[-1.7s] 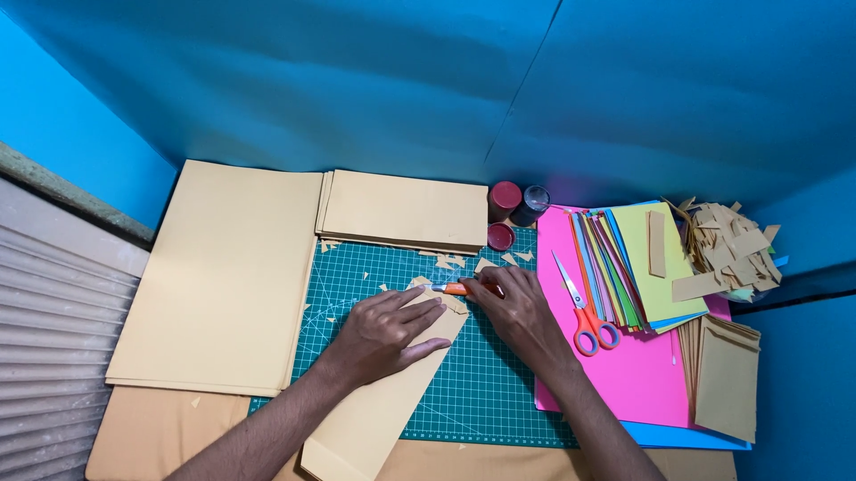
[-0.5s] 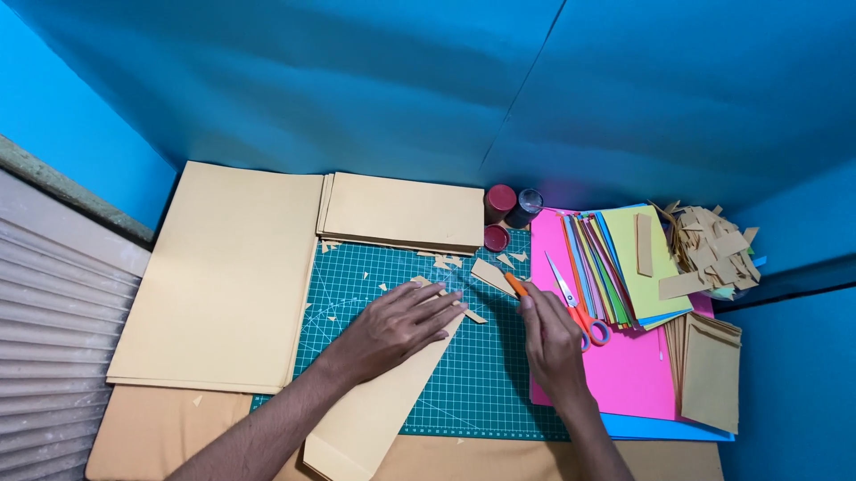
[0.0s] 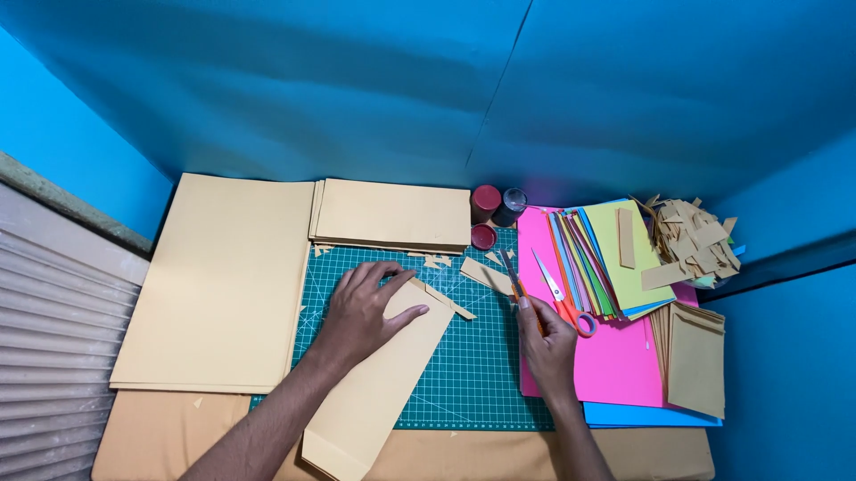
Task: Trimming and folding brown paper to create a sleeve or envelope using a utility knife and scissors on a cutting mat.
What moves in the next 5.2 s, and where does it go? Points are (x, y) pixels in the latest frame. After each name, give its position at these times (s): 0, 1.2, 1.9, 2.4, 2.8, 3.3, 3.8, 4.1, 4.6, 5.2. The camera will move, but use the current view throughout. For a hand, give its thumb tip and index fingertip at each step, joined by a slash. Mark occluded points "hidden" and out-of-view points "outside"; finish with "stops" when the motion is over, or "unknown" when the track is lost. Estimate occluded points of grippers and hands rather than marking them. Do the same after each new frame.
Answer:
brown paper envelope: (379, 378) (394, 333) (409, 346) (404, 348) (426, 356) (431, 356) (421, 356) (422, 356) (426, 364) (429, 376)
orange utility knife: (520, 295) (532, 297) (542, 309) stops
left hand: (423, 311)/(413, 271) (314, 329)/(298, 308) (327, 340)/(298, 310) (425, 297)/(414, 264) (422, 276)/(412, 234) (424, 275)/(431, 252) (422, 287)/(423, 271) (425, 291)/(428, 270) (430, 291)/(401, 252) (428, 295)/(418, 256)
right hand: (523, 306)/(511, 298) (533, 313)/(545, 291) (482, 301)/(500, 259) (456, 282)/(469, 243) (454, 281)/(460, 252) (457, 280)/(462, 255) (449, 298)/(459, 258) (459, 282)/(455, 277) (458, 282)/(454, 279) (448, 295)/(443, 292)

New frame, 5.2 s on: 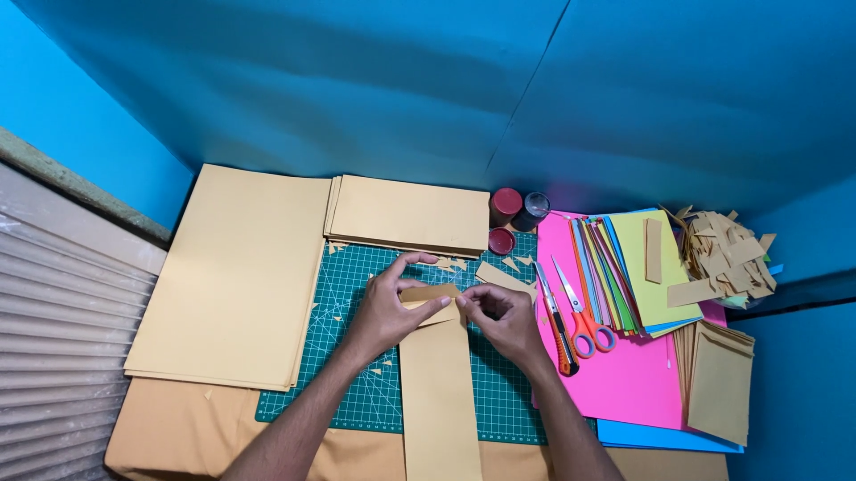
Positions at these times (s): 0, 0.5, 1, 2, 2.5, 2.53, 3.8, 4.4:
brown paper envelope: (437, 385) (439, 384) (443, 372) (444, 364) stops
left hand: (440, 302)/(432, 261) (438, 303)/(429, 254) (427, 293)/(412, 248) (427, 290)/(427, 258) (421, 277)/(426, 274) (422, 280)/(425, 273) (420, 281)/(422, 277) (419, 281)/(424, 280)
right hand: (460, 302)/(456, 297) (458, 302)/(454, 295) (478, 290)/(474, 285) (482, 284)/(478, 281) stops

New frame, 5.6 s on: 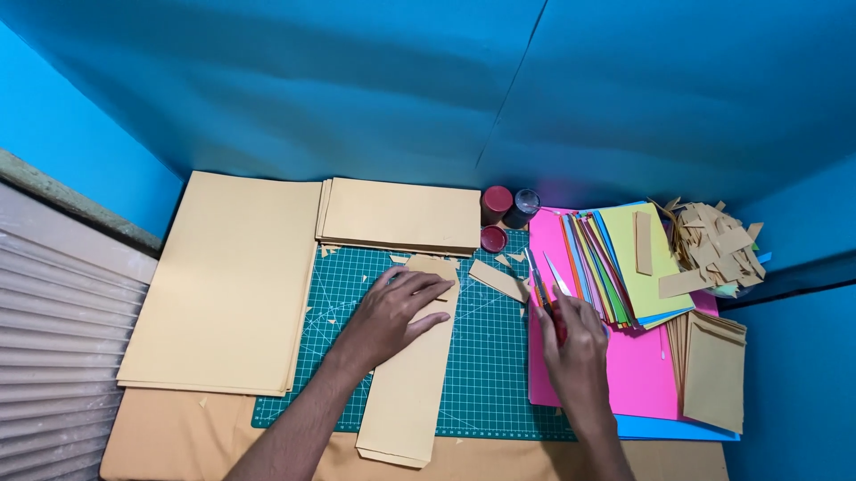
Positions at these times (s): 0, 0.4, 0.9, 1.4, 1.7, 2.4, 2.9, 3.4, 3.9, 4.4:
brown paper envelope: (411, 363) (408, 367) (388, 375) stops
orange utility knife: (550, 307) (513, 320) (489, 331) (491, 327) (494, 323) (495, 314) (496, 310) (495, 307) stops
left hand: (445, 319)/(452, 283) (422, 302)/(438, 288) (424, 316)/(442, 301) (440, 337)/(454, 311) (440, 337)/(452, 313) (440, 339)/(452, 312) (445, 335)/(453, 316) (444, 337)/(448, 318) stops
right hand: (541, 318)/(555, 283) (510, 336)/(508, 315) (498, 347)/(489, 321) (498, 343)/(487, 313) (501, 340)/(486, 311) (505, 329)/(489, 304) (506, 318)/(487, 307) stops

